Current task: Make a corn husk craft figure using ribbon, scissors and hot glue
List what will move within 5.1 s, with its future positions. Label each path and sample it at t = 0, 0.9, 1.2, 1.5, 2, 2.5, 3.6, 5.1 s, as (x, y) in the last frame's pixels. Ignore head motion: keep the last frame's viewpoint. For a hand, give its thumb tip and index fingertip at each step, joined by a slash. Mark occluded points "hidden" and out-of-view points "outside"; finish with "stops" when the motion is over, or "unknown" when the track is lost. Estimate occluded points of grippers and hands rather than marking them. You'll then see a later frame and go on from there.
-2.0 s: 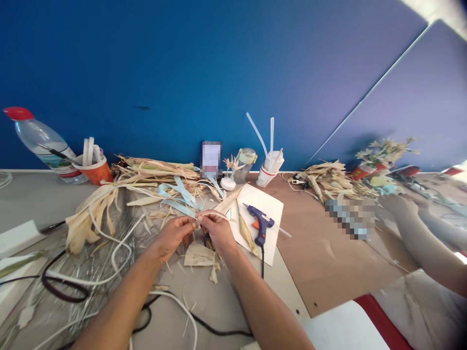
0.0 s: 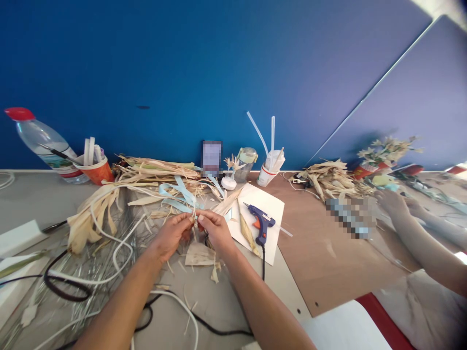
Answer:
right hand: (198, 217)/(195, 218) (202, 215)/(202, 218) (201, 215)/(201, 218) (201, 215)/(202, 217) (204, 211)/(206, 216) (200, 215)/(202, 219) (200, 213)/(203, 226) (198, 220)/(194, 223)

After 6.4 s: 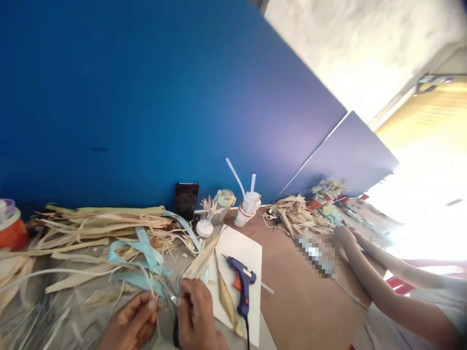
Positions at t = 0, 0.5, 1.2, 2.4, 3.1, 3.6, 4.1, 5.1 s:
thin corn husk strip: (154, 297) (146, 310) (153, 304) stops
left hand: (159, 304)/(153, 300) (154, 309)/(152, 311) (161, 305)/(153, 307) (159, 301)/(152, 311) stops
right hand: (182, 304)/(179, 288) (187, 234)/(181, 231) (183, 298)/(172, 295) (176, 204)/(199, 196) (172, 230)/(180, 216) (181, 214)/(185, 201) (185, 217)/(181, 210) (186, 222)/(180, 209)

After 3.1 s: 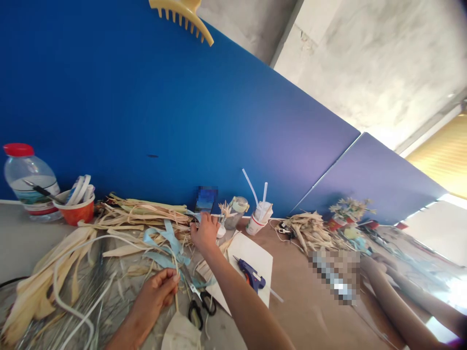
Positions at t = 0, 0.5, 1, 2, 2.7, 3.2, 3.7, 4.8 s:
thin corn husk strip: (177, 273) (176, 274) (177, 274) (178, 274) (181, 275) (185, 280) stops
left hand: (184, 274)/(177, 283) (184, 272)/(177, 283) (183, 273)/(176, 283) (183, 273)/(177, 283) (188, 278)/(180, 285) (190, 284)/(184, 293) (187, 282)/(180, 292) (187, 280)/(182, 290)
right hand: (194, 224)/(201, 214) (202, 211)/(206, 200) (205, 215)/(202, 208) (206, 218)/(201, 208) (201, 263)/(195, 264) (189, 279)/(186, 293) unknown

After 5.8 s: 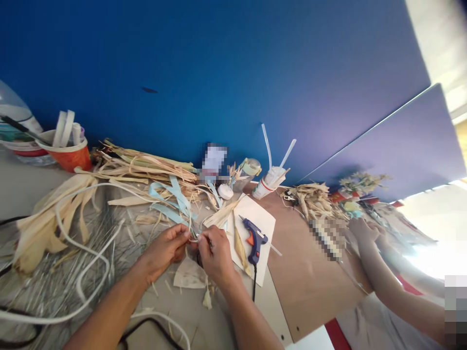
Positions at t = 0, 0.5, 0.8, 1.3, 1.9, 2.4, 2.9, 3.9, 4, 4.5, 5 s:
left hand: (192, 229)/(188, 240) (199, 234)/(195, 241) (202, 236)/(196, 243) (206, 239)/(197, 241) (201, 234)/(191, 237) (201, 235)/(193, 237) (202, 237)/(193, 237) (200, 234)/(193, 238) (200, 234)/(194, 239) (200, 233)/(194, 237) (203, 237)/(198, 241)
right hand: (202, 237)/(201, 245) (206, 231)/(212, 251) (205, 233)/(211, 253) (207, 229)/(206, 250) (202, 237)/(199, 239) (201, 238)/(196, 241) (200, 241)/(196, 240) (200, 234)/(203, 245) (201, 233)/(205, 245) (201, 233)/(206, 247) (201, 232)/(202, 250)

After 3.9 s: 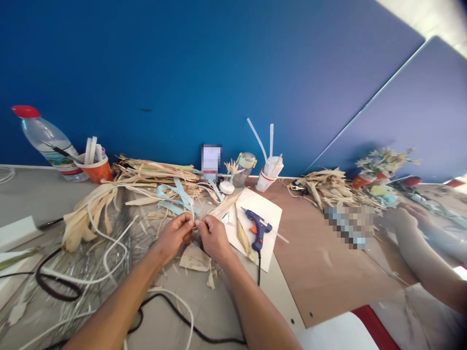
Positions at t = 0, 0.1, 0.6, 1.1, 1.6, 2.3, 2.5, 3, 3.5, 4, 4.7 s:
right hand: (199, 221)/(201, 231) (199, 220)/(203, 231) (198, 220)/(204, 233) (198, 219)/(200, 235) (196, 223)/(201, 236) (201, 224)/(203, 234) (204, 223)/(205, 233) (196, 222)/(197, 222) (202, 218)/(201, 225) stops

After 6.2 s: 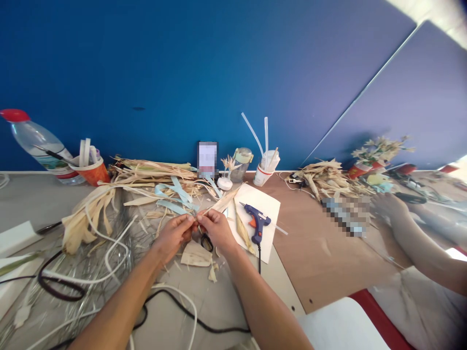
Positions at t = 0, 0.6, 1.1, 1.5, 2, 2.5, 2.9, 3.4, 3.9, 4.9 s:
thin corn husk strip: (196, 218) (195, 216) (196, 217) (197, 217) (194, 217) (193, 218) (192, 229) (190, 233) (194, 218) (193, 218)
left hand: (195, 217)/(195, 226) (194, 217)/(191, 218) (199, 219)/(196, 225) (198, 217)/(197, 223) (193, 214)/(192, 218) (191, 213)/(189, 217) (188, 211)/(185, 216) (187, 213)/(184, 217) (191, 213)/(189, 218) (190, 211)/(190, 219)
right hand: (198, 216)/(197, 219) (201, 213)/(201, 220) (198, 216)/(198, 223) (201, 212)/(201, 219) (198, 216)/(198, 221) (197, 218)/(194, 217) (185, 237)/(186, 212) (190, 230)/(176, 226) (197, 220)/(199, 222) (197, 216)/(200, 222)

